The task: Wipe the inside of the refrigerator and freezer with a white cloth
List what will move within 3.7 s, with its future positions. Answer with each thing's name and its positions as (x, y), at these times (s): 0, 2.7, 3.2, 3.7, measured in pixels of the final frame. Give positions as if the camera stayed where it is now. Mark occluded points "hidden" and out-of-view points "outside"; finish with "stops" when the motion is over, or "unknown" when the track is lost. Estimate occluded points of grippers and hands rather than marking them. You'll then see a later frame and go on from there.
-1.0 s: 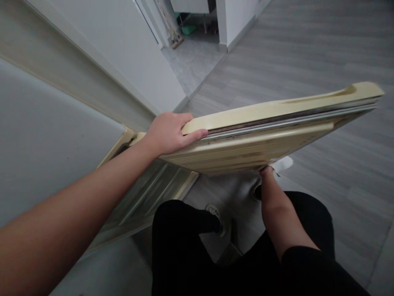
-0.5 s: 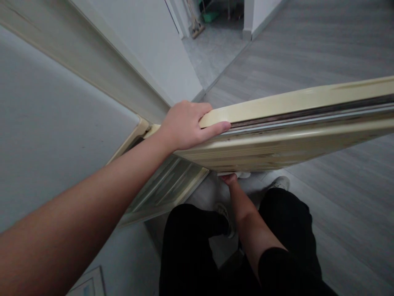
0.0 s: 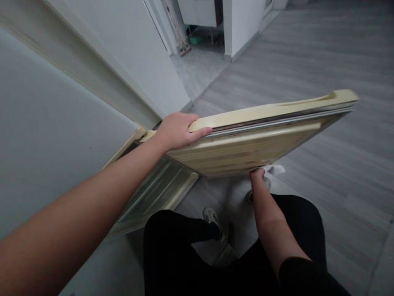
white cloth: (272, 170) hidden hidden (182, 163)

